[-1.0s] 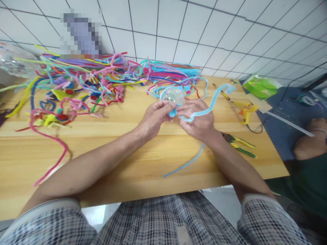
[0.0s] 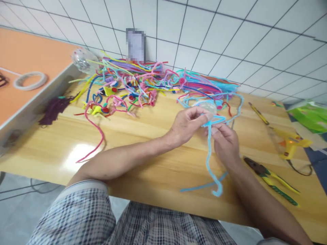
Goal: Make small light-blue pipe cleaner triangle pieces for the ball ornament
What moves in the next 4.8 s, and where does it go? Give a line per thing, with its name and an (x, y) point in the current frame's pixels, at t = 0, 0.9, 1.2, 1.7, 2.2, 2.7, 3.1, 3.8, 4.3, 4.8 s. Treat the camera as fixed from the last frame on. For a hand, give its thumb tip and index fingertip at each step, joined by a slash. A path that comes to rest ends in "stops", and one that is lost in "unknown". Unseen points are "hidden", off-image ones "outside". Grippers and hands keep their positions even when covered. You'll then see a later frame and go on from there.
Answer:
light-blue pipe cleaner triangle: (212, 122) (212, 123) (215, 120) (216, 121) (215, 122) (212, 123) (211, 124) (211, 130) (215, 133) (216, 136)
left hand: (224, 113)/(209, 119) (216, 118)/(207, 123) (220, 122)/(207, 126) (217, 124)/(205, 128) (216, 127)/(205, 130) (222, 119)/(203, 125) (220, 120)/(203, 125) (205, 131)/(210, 130) (221, 134)/(208, 132) (222, 138)/(208, 137)
right hand: (211, 128)/(208, 133) (206, 127)/(210, 132) (207, 125)/(213, 132) (208, 125)/(213, 129) (208, 128)/(209, 125) (210, 125)/(210, 128) (208, 128)/(209, 131) (212, 130)/(214, 135) (217, 124)/(220, 125) (214, 123)/(224, 131)

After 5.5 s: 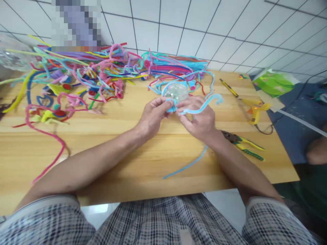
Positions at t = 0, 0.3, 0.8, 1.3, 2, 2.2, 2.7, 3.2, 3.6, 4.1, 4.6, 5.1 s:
light-blue pipe cleaner triangle: (173, 108) (173, 107) (175, 106) (180, 106) (180, 106) (178, 105) (180, 106) (179, 104) (179, 106) (178, 110) (182, 115) (182, 116)
left hand: (176, 101)/(171, 106) (179, 98)/(174, 105) (178, 93)/(172, 101) (179, 96)/(176, 105) (182, 98)/(170, 110) (180, 95)/(169, 109) (185, 97)/(170, 110) (176, 84)/(169, 107) (178, 99)/(172, 106) (180, 113)/(181, 111) (192, 118)/(182, 115) (179, 114)/(180, 116)
right hand: (174, 114)/(175, 114) (172, 116)/(174, 116) (180, 113)/(173, 112) (172, 108)/(178, 113) (172, 109)/(180, 114) (173, 111)/(179, 114) (174, 111)/(182, 114) (177, 111)/(183, 113) (176, 112)/(182, 114) (179, 105)/(185, 113) (179, 103)/(184, 106) (181, 103)/(187, 106)

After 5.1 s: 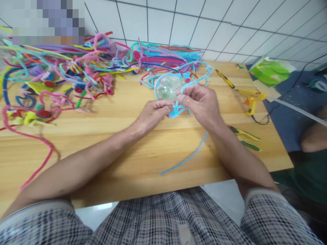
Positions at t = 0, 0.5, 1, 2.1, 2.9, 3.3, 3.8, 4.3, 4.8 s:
left hand: (173, 108)/(174, 110) (178, 111)/(175, 113) (179, 112)/(174, 114) (181, 104)/(174, 106) (180, 103)/(173, 107) (181, 107)/(173, 109) (183, 112)/(172, 116) (174, 112)/(168, 120) (176, 107)/(169, 112)
right hand: (173, 96)/(181, 100) (171, 99)/(177, 101) (169, 102)/(175, 105) (179, 115)/(177, 114) (185, 113)/(185, 107) (180, 106)/(182, 112) (176, 111)/(178, 114) (177, 112)/(176, 116) (180, 105)/(180, 108)

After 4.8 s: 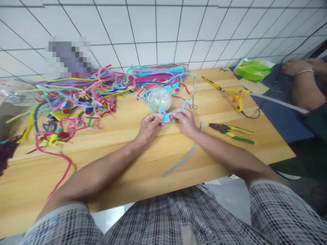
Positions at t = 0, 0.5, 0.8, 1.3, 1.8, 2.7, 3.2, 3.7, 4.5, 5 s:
light-blue pipe cleaner triangle: (165, 116) (169, 117) (167, 117) (167, 119) (163, 118) (164, 119) (164, 116) (170, 123) stops
left hand: (165, 114)/(163, 119) (172, 119)/(167, 120) (173, 120)/(166, 121) (174, 123)/(167, 123) (172, 120)/(163, 122) (170, 122)/(165, 121) (169, 121)/(165, 116) stops
right hand: (171, 112)/(172, 114) (169, 113)/(172, 115) (168, 114)/(171, 115) (169, 116)/(171, 118) (170, 119)/(168, 118) (168, 122)/(166, 121) (167, 120)/(168, 119) (170, 120)/(174, 121) (166, 121)/(170, 120) (166, 124)/(168, 123)

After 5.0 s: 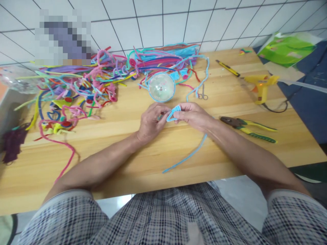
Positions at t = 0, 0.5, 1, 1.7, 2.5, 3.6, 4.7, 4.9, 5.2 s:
light-blue pipe cleaner triangle: (174, 114) (174, 111) (174, 107) (175, 108) (175, 108) (175, 111) (176, 102) (173, 105) (171, 108)
left hand: (171, 113)/(171, 114) (172, 110)/(171, 112) (175, 113)/(171, 108) (175, 111)/(172, 111) (173, 110)/(172, 111) (175, 109)/(170, 116) (168, 105)/(169, 109) (175, 112)/(171, 112) (172, 107)/(170, 112)
right hand: (170, 117)/(173, 116) (170, 113)/(174, 114) (169, 113)/(174, 111) (166, 116)/(177, 108) (167, 116)/(176, 109) (175, 104)/(176, 107) (176, 103)/(181, 103) (173, 107)/(178, 106) (175, 105)/(176, 108)

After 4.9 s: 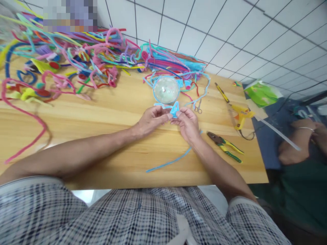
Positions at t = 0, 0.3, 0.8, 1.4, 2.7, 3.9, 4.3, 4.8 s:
light-blue pipe cleaner triangle: (174, 110) (171, 112) (171, 110) (174, 114) (179, 125) (179, 120) (177, 117) (177, 113)
left hand: (175, 117)/(170, 116) (174, 112)/(169, 115) (173, 109)/(168, 112) (178, 123)/(171, 122) (174, 118)/(172, 119) (170, 112)/(178, 115) (172, 110)/(172, 107) (174, 109)/(176, 109)
right hand: (174, 112)/(177, 112) (176, 111)/(175, 113) (176, 113)/(176, 109) (175, 113)/(176, 113) (176, 127)/(179, 125) (175, 117)/(173, 114) (174, 115)/(177, 115) (174, 111)/(178, 115)

